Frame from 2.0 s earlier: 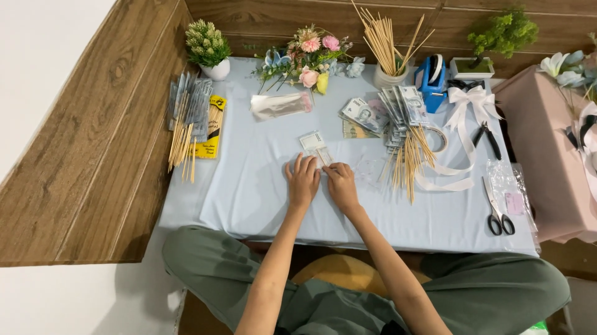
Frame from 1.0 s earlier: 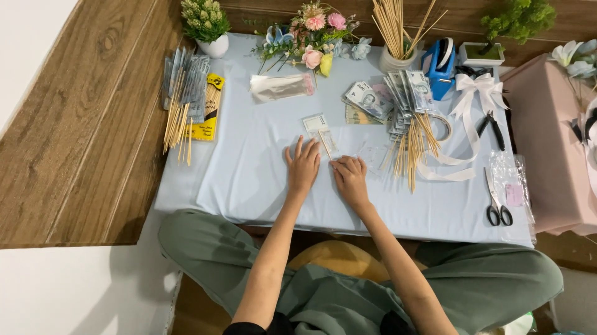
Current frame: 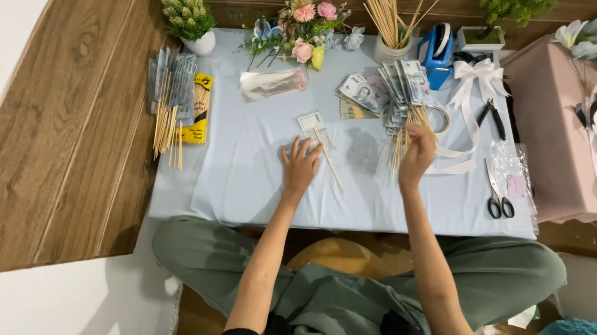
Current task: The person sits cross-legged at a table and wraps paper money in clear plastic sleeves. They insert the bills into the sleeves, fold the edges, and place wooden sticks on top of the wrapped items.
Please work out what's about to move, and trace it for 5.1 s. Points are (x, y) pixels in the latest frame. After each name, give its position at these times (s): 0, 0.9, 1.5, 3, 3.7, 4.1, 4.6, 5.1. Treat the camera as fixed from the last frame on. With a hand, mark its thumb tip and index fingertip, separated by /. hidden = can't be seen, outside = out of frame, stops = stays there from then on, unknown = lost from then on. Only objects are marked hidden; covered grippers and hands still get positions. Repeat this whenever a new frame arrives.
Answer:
right hand: (419, 134)/(406, 127) (446, 60)/(450, 65) (446, 87)/(445, 87) (314, 130)/(301, 106) (313, 127)/(311, 100) (356, 95)/(357, 77) (448, 60)/(449, 64) (446, 61)/(454, 65)

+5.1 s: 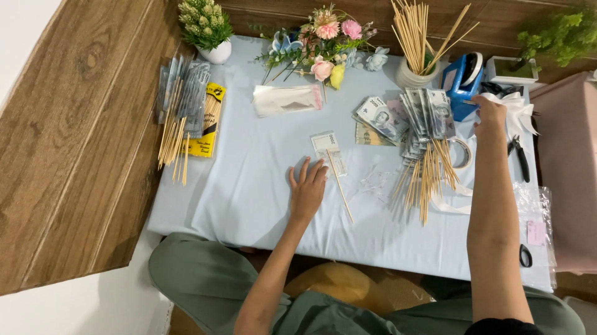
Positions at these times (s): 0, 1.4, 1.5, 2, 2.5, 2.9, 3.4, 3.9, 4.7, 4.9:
banknote in clear sleeve: (328, 154) (330, 157) (330, 156) (328, 156) (328, 155) (330, 157) (330, 155) (467, 97) (445, 113) (445, 113)
wooden skewer: (340, 187) (339, 188) (338, 189) (338, 191) (338, 192) (338, 191) (339, 184) (450, 150) (449, 158) (449, 158)
left hand: (323, 177)/(326, 169) (344, 193)/(326, 171) (344, 194)/(327, 171) (340, 193)/(329, 172) (342, 193)/(329, 179) (329, 183)/(331, 171) (313, 178)/(314, 160) (326, 183)/(323, 170) stops
right hand: (473, 95)/(482, 99) (354, 173)/(340, 154) (348, 173)/(335, 150) (336, 174)/(326, 145) (329, 175)/(328, 146) (346, 170)/(353, 164) (342, 189)/(346, 188) (450, 141)/(453, 144) (456, 152)/(457, 152) (404, 172)/(402, 170)

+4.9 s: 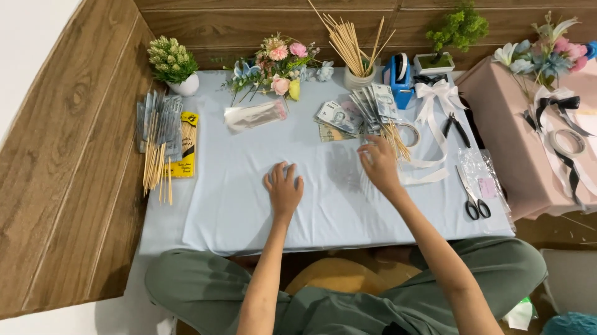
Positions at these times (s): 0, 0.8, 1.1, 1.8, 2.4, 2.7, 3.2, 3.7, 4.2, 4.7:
clear plastic sleeve: hidden hidden (258, 113) (259, 114) (299, 155) (306, 167) (294, 163) (293, 152) (284, 154) (282, 148)
left hand: (300, 178)/(294, 168) (252, 130)/(253, 121) (255, 125)/(257, 126) (253, 129)/(253, 130) (284, 158)/(285, 159) (297, 176)/(298, 176) (310, 182)/(314, 185) (302, 153)/(299, 150) stops
right hand: (362, 152)/(360, 151) (311, 170)/(315, 165) (311, 171)/(316, 165) (311, 170)/(317, 165) (317, 169)/(319, 168) (318, 160)/(327, 167) (317, 155)/(314, 155) (327, 149)/(323, 147) (351, 146)/(341, 139) (356, 111)/(350, 106)

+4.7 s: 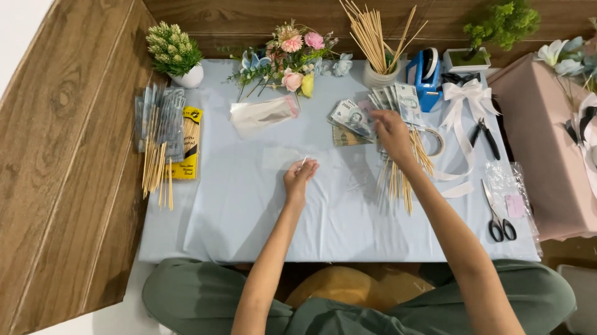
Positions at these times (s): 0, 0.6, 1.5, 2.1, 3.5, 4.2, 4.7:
grey 2000 banknote: (353, 117) (353, 117) (351, 117) (350, 152) (354, 163) (340, 175) (339, 173)
right hand: (378, 121)/(371, 114) (366, 70)/(366, 56) (356, 109)/(357, 103) (355, 141)/(355, 140) (357, 150)/(359, 155) (340, 163)/(342, 162) (337, 160)/(340, 164)

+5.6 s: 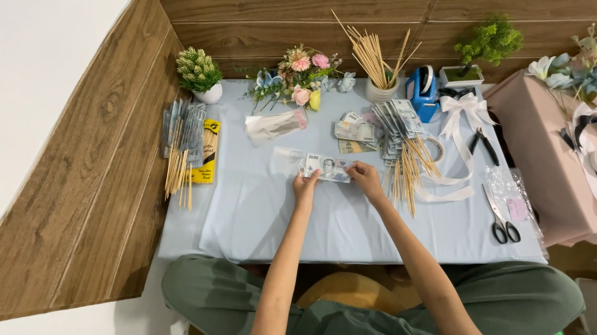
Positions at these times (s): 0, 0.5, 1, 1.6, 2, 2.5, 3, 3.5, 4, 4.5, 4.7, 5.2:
clear plastic sleeve: (298, 164) (300, 163) (302, 162) (306, 161) (308, 161) (317, 163) (323, 166) (321, 166) (318, 166) (324, 163) stops
grey 2000 banknote: (327, 168) (323, 169) (316, 166) (314, 164) (314, 163) (321, 164) stops
left hand: (321, 168)/(315, 167) (322, 164)/(315, 164) (323, 167)/(317, 169) (324, 166)/(318, 168) (326, 167)/(320, 167) (326, 167)/(319, 162) (321, 166)/(318, 163) (322, 164)/(318, 166) (323, 163)/(317, 164) (315, 161)/(286, 158) (320, 180)/(314, 163) (340, 176)/(339, 176)
right hand: (346, 170)/(348, 174) (344, 172)/(344, 172) (337, 171)/(338, 171) (332, 181)/(334, 164) (333, 172)/(334, 172) (339, 169)/(341, 172) (345, 173)/(346, 173) (341, 173)/(343, 174) (339, 172)/(338, 173) (347, 171)/(345, 173) (342, 172)/(339, 174) (353, 167)/(342, 172)

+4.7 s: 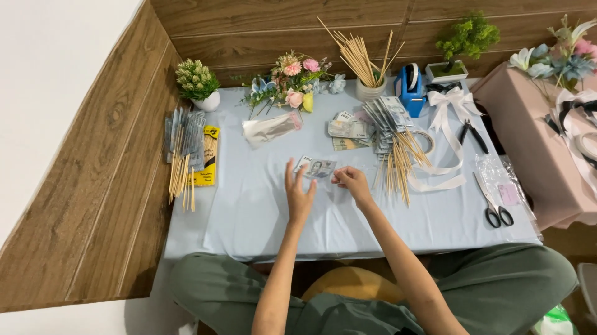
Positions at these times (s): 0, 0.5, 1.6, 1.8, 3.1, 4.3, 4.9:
clear plastic sleeve: (316, 168) (317, 168) (321, 192) (320, 187) (317, 179) (304, 173) (313, 176)
grey 2000 banknote: (316, 168) (315, 168) (321, 195) (320, 188) (316, 182) (303, 176) (312, 180)
left hand: (314, 181)/(307, 164) (332, 175)/(331, 175) (324, 172)/(324, 167) (325, 171)/(324, 169) (313, 168)/(313, 167) (296, 165)/(296, 162) (305, 166)/(305, 163)
right hand: (335, 172)/(333, 175) (345, 166)/(335, 172) (326, 167)/(326, 166) (326, 168)/(325, 167) (325, 164)/(327, 164) (352, 148)/(352, 151) (330, 158)/(329, 155)

